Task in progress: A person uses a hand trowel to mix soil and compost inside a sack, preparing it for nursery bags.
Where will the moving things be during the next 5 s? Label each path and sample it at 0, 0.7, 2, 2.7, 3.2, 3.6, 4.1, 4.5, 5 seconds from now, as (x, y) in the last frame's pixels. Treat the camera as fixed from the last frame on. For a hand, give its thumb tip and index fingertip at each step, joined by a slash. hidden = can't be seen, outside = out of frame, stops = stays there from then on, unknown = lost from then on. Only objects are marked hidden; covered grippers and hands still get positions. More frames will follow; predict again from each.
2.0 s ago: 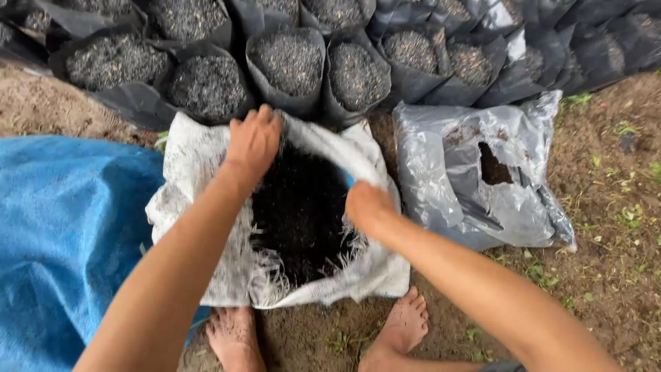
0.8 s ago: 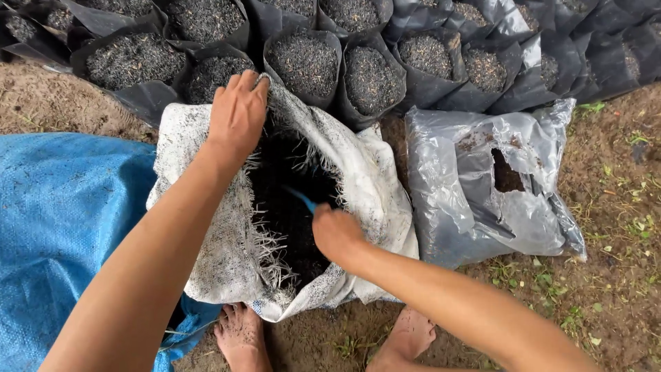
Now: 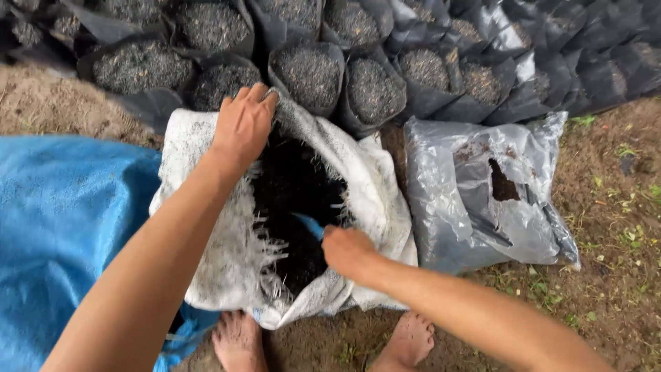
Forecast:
blue hand trowel: (311, 224) (357, 194) (321, 233) (303, 216) (301, 215) (318, 171) (309, 199) (326, 219) (326, 218)
left hand: (259, 110)/(274, 98) (275, 111)/(288, 102) (224, 129)/(269, 103) (227, 126)/(277, 102) (239, 125)/(277, 105) (250, 128)/(285, 110) (242, 125)/(282, 106) (239, 128)/(282, 104) (245, 130)/(281, 101)
right hand: (338, 227)/(342, 230) (367, 217)/(370, 220) (341, 238)/(345, 230) (326, 220)/(330, 219) (321, 221)/(324, 209) (332, 184)/(345, 178) (326, 213)/(335, 203) (352, 229)/(355, 232) (348, 234)/(358, 236)

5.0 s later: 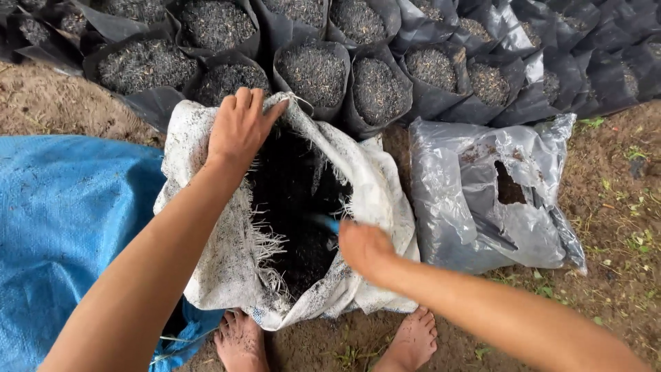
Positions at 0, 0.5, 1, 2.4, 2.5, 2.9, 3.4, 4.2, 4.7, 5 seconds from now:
blue hand trowel: (326, 222) (361, 189) (341, 241) (297, 215) (306, 259) (319, 189) (305, 187) (344, 208) (368, 220) (357, 196)
left hand: (244, 136)/(280, 106) (244, 132)/(276, 102) (250, 138)/(286, 109) (255, 142)/(288, 115) (254, 143)/(288, 117) (297, 190)/(296, 169) (375, 302)/(367, 267) (373, 278)/(368, 274) (311, 193)/(340, 178) (314, 179)/(346, 155)
right hand: (349, 239)/(359, 240) (374, 205)/(379, 206) (364, 263)/(370, 270) (324, 219)/(337, 225) (330, 255)/(344, 251) (340, 185)/(346, 184) (332, 197)/(338, 193) (388, 224)/(392, 223) (392, 245)/(391, 246) (379, 216)/(388, 219)

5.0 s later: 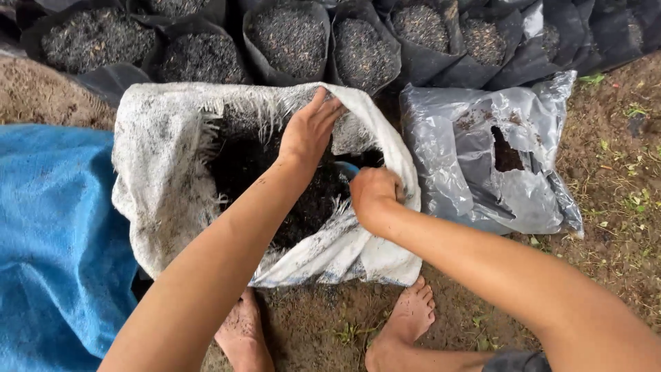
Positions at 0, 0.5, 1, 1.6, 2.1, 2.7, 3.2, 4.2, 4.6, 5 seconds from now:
blue hand trowel: (347, 169) (393, 177) (379, 181) (367, 215) (328, 213) (318, 241) (332, 233) (300, 176) (307, 164) (306, 149)
white woven sack: (266, 186) (274, 183) (273, 184) (277, 197) (275, 202) (275, 203) (271, 204) (273, 203) (274, 205) (271, 209)
left hand: (298, 154)/(332, 126) (305, 181)/(340, 161) (335, 265)/(366, 261) (338, 313)/(379, 294) (336, 314)/(370, 297) (249, 298)/(270, 283) (249, 324)/(239, 327) (254, 322)/(246, 323) (253, 314)/(247, 316) (248, 311)/(248, 310)
right hand: (371, 190)/(380, 193) (411, 203)/(412, 204) (390, 204)/(402, 203) (406, 233)/(402, 224) (369, 219)/(378, 231) (344, 229)/(352, 231) (365, 232)/(355, 216) (329, 189)/(337, 187) (339, 174)/(342, 165) (340, 163)/(334, 149)

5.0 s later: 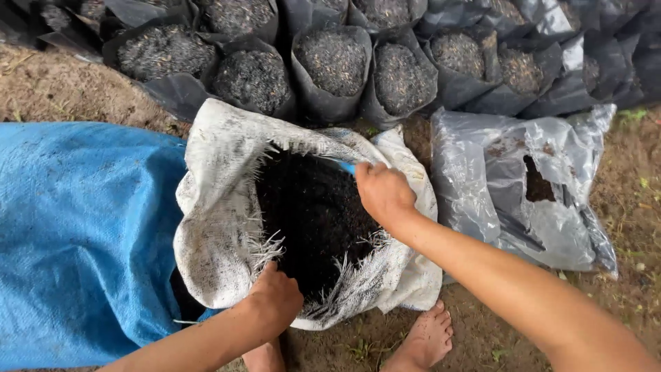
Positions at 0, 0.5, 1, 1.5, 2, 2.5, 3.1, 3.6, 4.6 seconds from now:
blue hand trowel: (343, 165) (351, 176) (376, 209) (368, 196) (349, 187) (325, 191) (327, 214) (332, 221) (327, 206)
white woven sack: (306, 218) (305, 215) (304, 214) (303, 211) (303, 214) (302, 211) (301, 214) (296, 211) (289, 215)
left hand: (276, 313)/(275, 313) (276, 307)/(272, 313) (278, 314)/(273, 312) (277, 306)/(274, 311) (272, 306)/(272, 309) (280, 296)/(278, 300) (270, 295)/(269, 298) (230, 209)/(229, 195) (229, 258)/(221, 256)
right hand: (374, 181)/(369, 167) (366, 195)/(372, 175) (401, 227)/(392, 216) (391, 222)/(388, 238) (368, 208)/(368, 216) (346, 215)/(345, 216) (356, 228)/(354, 213) (365, 234)/(362, 223) (347, 226)/(352, 215)

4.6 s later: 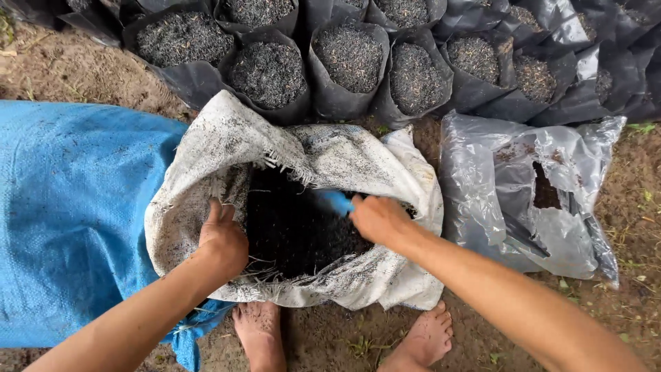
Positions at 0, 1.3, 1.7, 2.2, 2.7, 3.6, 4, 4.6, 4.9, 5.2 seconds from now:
blue hand trowel: (335, 203) (366, 223) (255, 216) (270, 198) (279, 207) (228, 168) (233, 175) (232, 204) (231, 217) (221, 230)
white woven sack: (296, 210) (321, 237) (329, 225) stops
large blue sack: (78, 219) (78, 219) (78, 219) (21, 221) (32, 212) (52, 209) (43, 215) (43, 217) (37, 218) (49, 218)
left hand: (235, 250)/(227, 248) (296, 291)/(291, 231) (132, 259)/(137, 235) (76, 279)/(92, 253) (94, 243)/(79, 213) (250, 259)/(249, 256) (240, 271)/(241, 260) (248, 271)/(250, 264) (244, 271)/(245, 263) (262, 283)/(257, 269)
right hand: (353, 224)/(359, 213) (395, 246)/(407, 237) (296, 240)/(310, 242) (288, 234)/(299, 226) (305, 245)/(316, 229) (256, 168)/(253, 160) (257, 173)/(265, 168) (252, 201)/(271, 204) (258, 220)/(273, 223) (245, 234)/(258, 244)

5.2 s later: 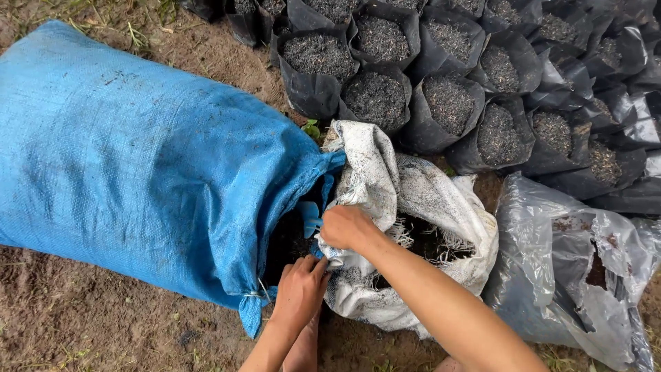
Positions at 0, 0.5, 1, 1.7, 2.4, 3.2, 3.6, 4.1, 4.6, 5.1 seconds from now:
blue hand trowel: (309, 218) (296, 221) (288, 219) (296, 225) (414, 208) (440, 246) (417, 253) (401, 235) (416, 206) (468, 240)
white woven sack: (406, 236) (406, 236) (406, 236) (406, 236) (406, 236) (395, 236) (407, 236) (395, 226) (381, 226) (391, 227)
large blue sack: (153, 168) (155, 166) (149, 168) (152, 167) (196, 179) stops
left hand: (327, 275)/(326, 262) (265, 250)/(249, 217) (262, 241)/(242, 210) (195, 211)/(229, 196) (332, 277)/(334, 265) (257, 249)/(284, 250) (364, 223)/(372, 207) (389, 145)/(404, 134) (329, 266)/(322, 254) (405, 326)/(429, 294)
right hand: (327, 227)/(338, 239) (315, 231)/(331, 242) (304, 230)/(318, 241) (340, 230)/(356, 231) (467, 227)/(486, 234) (492, 265)/(497, 271) (465, 273)/(467, 274) (445, 258)/(442, 261) (450, 233)/(450, 236) (510, 257)/(520, 268)

